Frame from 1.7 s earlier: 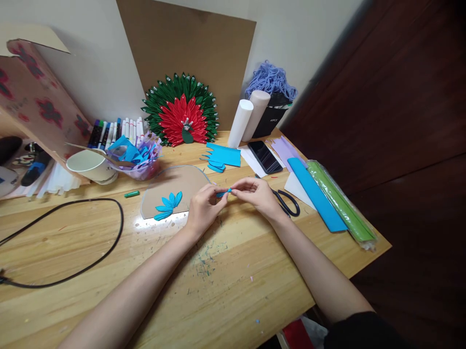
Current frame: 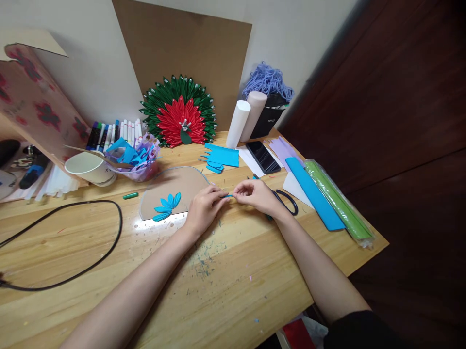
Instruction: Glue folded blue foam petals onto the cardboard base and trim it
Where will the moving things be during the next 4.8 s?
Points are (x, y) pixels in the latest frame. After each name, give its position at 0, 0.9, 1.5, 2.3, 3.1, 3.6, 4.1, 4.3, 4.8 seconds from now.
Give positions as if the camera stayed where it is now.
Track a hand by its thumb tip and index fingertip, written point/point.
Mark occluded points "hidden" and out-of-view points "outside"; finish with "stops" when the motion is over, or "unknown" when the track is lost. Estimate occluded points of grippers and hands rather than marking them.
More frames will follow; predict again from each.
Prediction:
left hand: (228, 200)/(232, 196) (224, 198)/(229, 198) (223, 193)/(230, 194) (227, 194)/(227, 194) (225, 192)/(226, 196) (226, 195)/(225, 198) (220, 186)/(228, 195) (223, 189)/(229, 200) (227, 194)/(228, 197)

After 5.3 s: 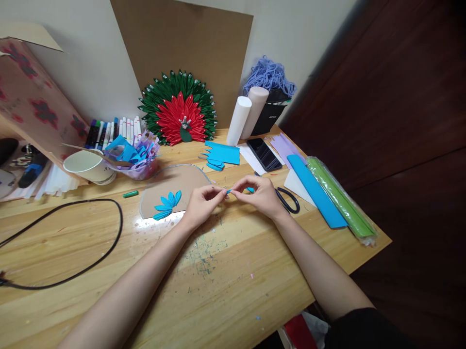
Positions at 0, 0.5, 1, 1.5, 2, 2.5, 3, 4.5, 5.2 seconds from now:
right hand: (233, 193)/(234, 191) (233, 195)/(237, 190) (237, 191)/(244, 184) (234, 195)/(236, 192) (235, 195)/(231, 195) (234, 195)/(233, 195) (232, 196)/(233, 193) (237, 193)/(235, 193) (229, 190)/(227, 191)

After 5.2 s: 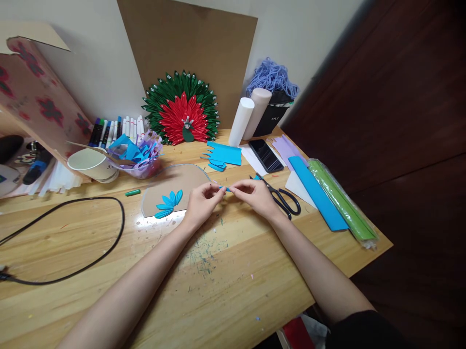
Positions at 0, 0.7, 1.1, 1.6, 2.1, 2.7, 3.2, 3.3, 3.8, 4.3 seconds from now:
folded blue foam petal: (227, 189) (228, 191) (227, 190) (226, 188) (228, 187) (223, 186) (223, 185) (222, 186) (190, 209) (7, 316)
left hand: (226, 189)/(224, 192) (227, 189)/(225, 195) (223, 187)/(223, 195) (221, 185)/(223, 193) (224, 187)/(225, 186) (219, 183)/(218, 189) (219, 183)/(218, 189) (218, 182)/(218, 190) (180, 224)/(183, 205) outside/(6, 315)
right hand: (230, 190)/(229, 191) (229, 188)/(229, 189) (233, 195)/(232, 190) (233, 190)/(232, 192) (233, 194)/(233, 196) (229, 191)/(230, 190) (233, 189)/(230, 190) (234, 189)/(230, 191) (196, 214)/(199, 219) (43, 261)/(59, 255)

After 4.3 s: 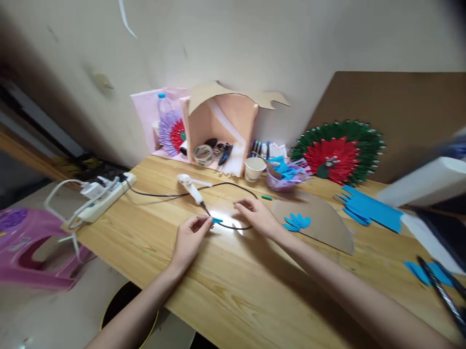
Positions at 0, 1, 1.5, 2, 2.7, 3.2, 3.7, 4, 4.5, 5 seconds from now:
folded blue foam petal: (217, 221) (171, 210) (173, 210) (173, 210) (173, 209) (173, 209) (182, 210) (226, 215) (328, 236) (343, 243)
white hot glue gun: (189, 187) (200, 210) (202, 209) (203, 209) (203, 209) (204, 207) (191, 187) (194, 185) stops
left hand: (214, 219)/(214, 220) (168, 209)/(170, 208) (169, 208)/(171, 208) (169, 209)/(171, 208) (168, 209)/(171, 208) (168, 208)/(170, 208) (175, 210)/(178, 209) (221, 212)/(222, 212) (325, 230)/(321, 234) (337, 239)/(334, 239)
right hand: (234, 205)/(232, 206) (200, 221)/(199, 220) (203, 219)/(203, 222) (204, 219)/(206, 226) (205, 219)/(206, 225) (205, 217)/(205, 220) (191, 195)/(192, 196) (219, 207)/(216, 200) (343, 253)/(344, 246) (353, 255)/(354, 245)

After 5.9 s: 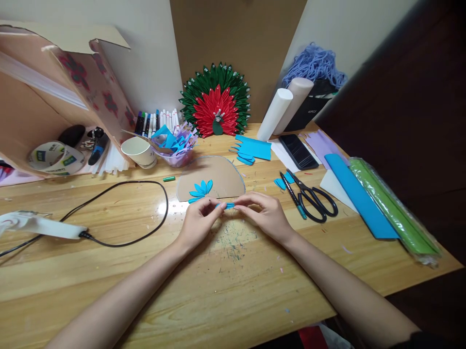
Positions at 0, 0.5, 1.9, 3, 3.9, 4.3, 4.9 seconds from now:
right hand: (237, 208)/(234, 205) (239, 209)/(234, 208) (238, 211)/(238, 213) (238, 204)/(237, 204) (240, 202)/(239, 193) (236, 211)/(230, 207) (232, 210)/(231, 205)

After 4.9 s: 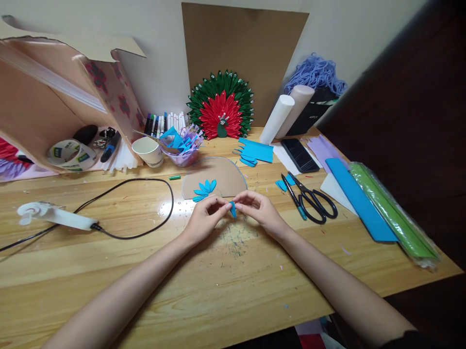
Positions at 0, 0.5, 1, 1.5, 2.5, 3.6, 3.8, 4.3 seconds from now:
folded blue foam petal: (233, 208) (234, 211) (233, 213) (221, 202) (20, 263) (17, 268) (20, 267) (9, 270)
white hot glue gun: (52, 214) (52, 214) (52, 214) (52, 214) hidden (64, 245) (65, 244) (72, 233)
left hand: (231, 207)/(230, 211) (237, 211)/(232, 218) (236, 213)/(232, 220) (194, 200)/(203, 211) (16, 269)/(47, 261) (13, 270)/(29, 268) (14, 270)/(30, 268) (2, 276)/(23, 271)

